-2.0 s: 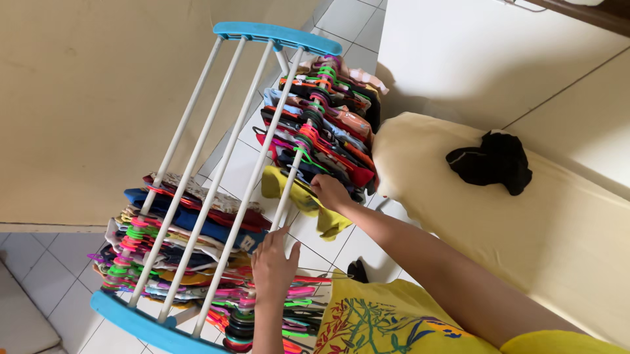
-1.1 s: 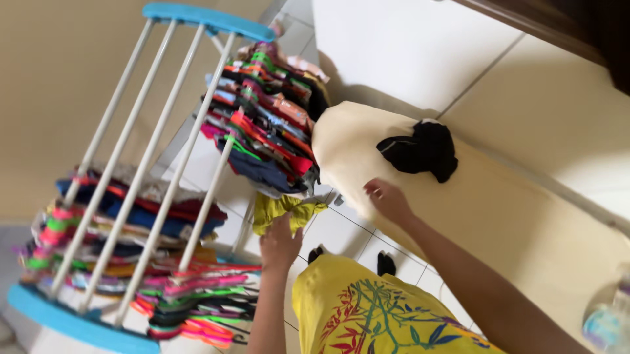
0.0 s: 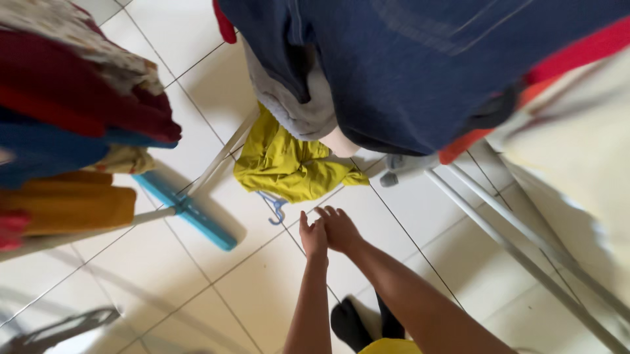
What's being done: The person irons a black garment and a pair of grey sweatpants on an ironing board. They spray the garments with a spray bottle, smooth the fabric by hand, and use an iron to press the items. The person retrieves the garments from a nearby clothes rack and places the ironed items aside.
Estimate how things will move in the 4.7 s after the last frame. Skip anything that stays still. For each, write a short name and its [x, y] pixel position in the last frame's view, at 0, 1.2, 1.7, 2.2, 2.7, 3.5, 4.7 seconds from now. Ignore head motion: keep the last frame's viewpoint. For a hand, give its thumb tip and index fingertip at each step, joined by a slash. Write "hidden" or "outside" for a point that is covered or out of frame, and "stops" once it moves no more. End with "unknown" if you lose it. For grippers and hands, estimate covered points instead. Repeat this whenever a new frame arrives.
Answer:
yellow garment on a hanger: [287, 169] [296, 167] [315, 190] [295, 148] [272, 149] [290, 128] [290, 128]
black shorts: [556, 129] [556, 129] [556, 129] [556, 129] [556, 129] [512, 122] outside
left hand: [320, 220]/[303, 213] [313, 205]/[306, 201] [305, 174]/[302, 168] [278, 153]/[271, 144] [279, 153]/[265, 141] [493, 173]/[471, 99] unknown
right hand: [321, 231]/[319, 223] [309, 185]/[302, 178] [322, 153]/[310, 142] [292, 112]/[279, 107] [252, 146]/[245, 118] [592, 182]/[613, 150] unknown

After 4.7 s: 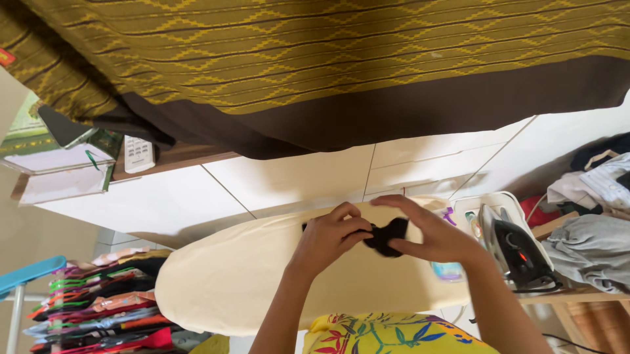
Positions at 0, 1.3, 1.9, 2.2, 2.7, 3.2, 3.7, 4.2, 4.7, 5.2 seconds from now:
black shorts: [384, 237] [374, 221] [347, 259] [345, 228] [343, 224] [356, 230] [345, 245] [352, 224] [354, 233] [335, 262]
left hand: [367, 236]/[364, 229] [303, 229]/[311, 196] [298, 241]/[305, 236] [273, 221]/[277, 213] [271, 232]/[279, 220] [279, 234]/[273, 204] [282, 256]/[289, 246] [279, 229]/[278, 230] [281, 237]/[281, 228] [325, 235]/[317, 209]
right hand: [396, 243]/[383, 213] [402, 202]/[412, 199] [383, 217]/[391, 214] [455, 207]/[443, 187] [424, 216]/[412, 210] [406, 223]/[408, 213] [406, 231]/[395, 225] [424, 214]/[413, 214] [427, 224]/[432, 214] [327, 243]/[335, 235]

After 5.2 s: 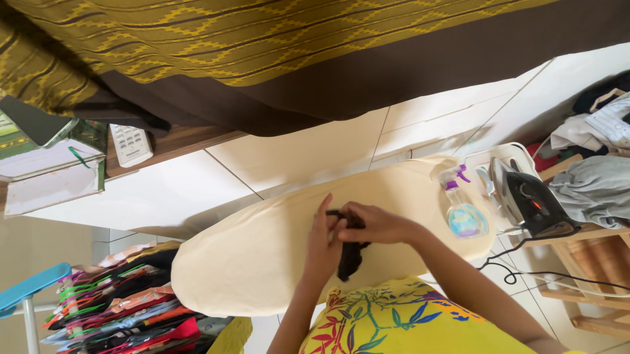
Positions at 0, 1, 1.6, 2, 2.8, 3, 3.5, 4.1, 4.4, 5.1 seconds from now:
black shorts: [349, 246] [368, 218] [358, 213] [366, 211] [357, 214] [357, 214] [357, 214] [357, 214] [356, 207] [347, 205]
clear spray bottle with purple trigger: [463, 208] [463, 208] [463, 208] [472, 170] [434, 174] [423, 198] [419, 241] [437, 220] [433, 151] [446, 155]
left hand: [339, 222]/[327, 196] [299, 229]/[306, 217] [322, 268]/[322, 255] [325, 267]/[325, 267] [309, 256]/[305, 251] [303, 251]/[299, 245] [288, 246]/[285, 239] [311, 223]/[309, 216] [334, 201]/[327, 192] [324, 178]/[323, 186]
right hand: [343, 231]/[348, 220] [431, 178]/[439, 168] [426, 240]/[417, 229] [454, 198]/[463, 176] [407, 219]/[400, 207] [402, 225]/[400, 219] [415, 254]/[409, 244] [433, 232]/[430, 222] [430, 175]/[447, 160] [352, 172]/[356, 178]

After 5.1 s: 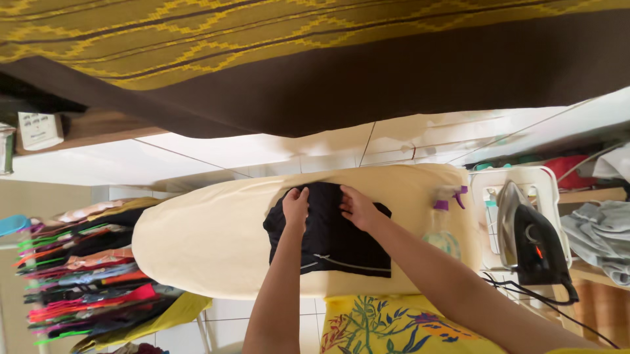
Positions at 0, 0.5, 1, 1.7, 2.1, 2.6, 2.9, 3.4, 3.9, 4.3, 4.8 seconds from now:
black shorts: [328, 230] [332, 222] [340, 225] [355, 237] [355, 237] [355, 237] [355, 237] [355, 237] [355, 237] [355, 237] [377, 241]
black clothes iron: [532, 239] [532, 239] [525, 229] [599, 249] [403, 235] [372, 212] [376, 221] [382, 228] [414, 261] [450, 271] [498, 281]
left hand: [307, 189]/[305, 198] [304, 187]/[291, 183] [297, 260]/[281, 250] [320, 262]/[316, 249] [321, 273]/[312, 252] [325, 274]/[315, 237] [325, 274]/[313, 236] [313, 264]/[310, 231] [318, 270]/[310, 232] [316, 269]/[311, 232] [373, 216]/[361, 207]
right hand: [341, 187]/[344, 194] [345, 178]/[353, 173] [536, 223]/[569, 215] [614, 236]/[609, 251] [402, 224]/[412, 227] [369, 207]/[381, 205] [374, 218]/[386, 214] [382, 227]/[395, 225] [413, 259]/[424, 254] [460, 265]/[463, 271] [518, 277]/[519, 289]

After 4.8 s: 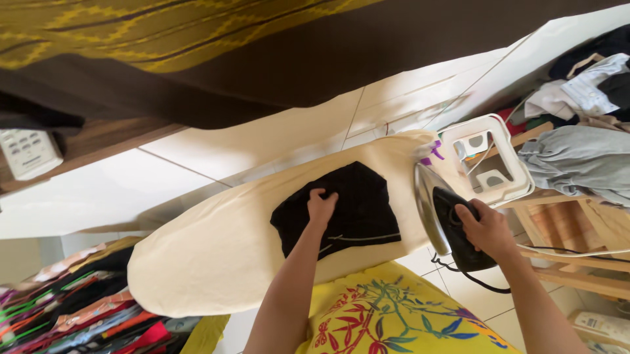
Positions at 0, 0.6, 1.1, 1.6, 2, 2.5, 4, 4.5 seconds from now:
black shorts: [338, 211] [335, 209] [317, 218] [317, 218] [317, 218] [317, 218] [323, 194] [328, 195]
black clothes iron: [450, 218] [395, 210] [299, 229] [335, 227] [360, 246] [422, 253] [485, 157] [492, 154]
left hand: [336, 195]/[323, 190] [290, 178]/[289, 174] [243, 272]/[240, 266] [278, 248]/[277, 237] [295, 250]/[290, 234] [302, 248]/[287, 227] [353, 209]/[349, 207] [358, 219]/[358, 211]
right hand: [459, 208]/[463, 218] [397, 210]/[405, 205] [305, 234]/[305, 221] [338, 220]/[346, 209] [361, 238]/[369, 232] [415, 246]/[427, 241] [481, 143]/[487, 153] [368, 220]/[357, 206]

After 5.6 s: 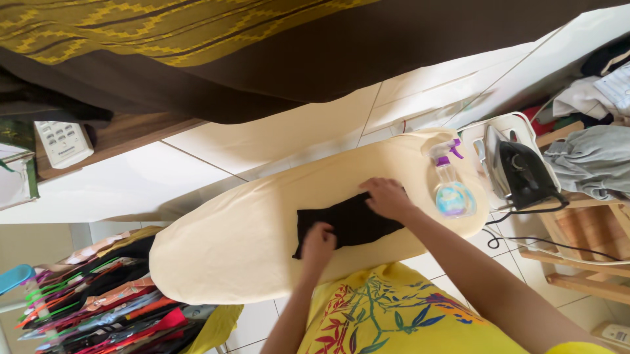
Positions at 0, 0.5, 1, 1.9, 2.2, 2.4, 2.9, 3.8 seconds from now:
black shorts: [349, 221] [340, 217] [294, 202] [313, 218] [229, 218] [201, 245] hidden hidden
left hand: [332, 233]/[328, 224] [317, 232]/[316, 228] [289, 237]/[285, 225] [307, 215]/[301, 215] [223, 225]/[230, 225] [196, 249]/[190, 260] [357, 238]/[346, 216] [526, 314]/[528, 293]
right hand: [369, 202]/[362, 187] [326, 205]/[325, 193] [323, 222]/[321, 215] [339, 224]/[334, 214] [343, 218]/[338, 212] [347, 216]/[341, 209] [413, 250]/[410, 240] [602, 309]/[601, 293]

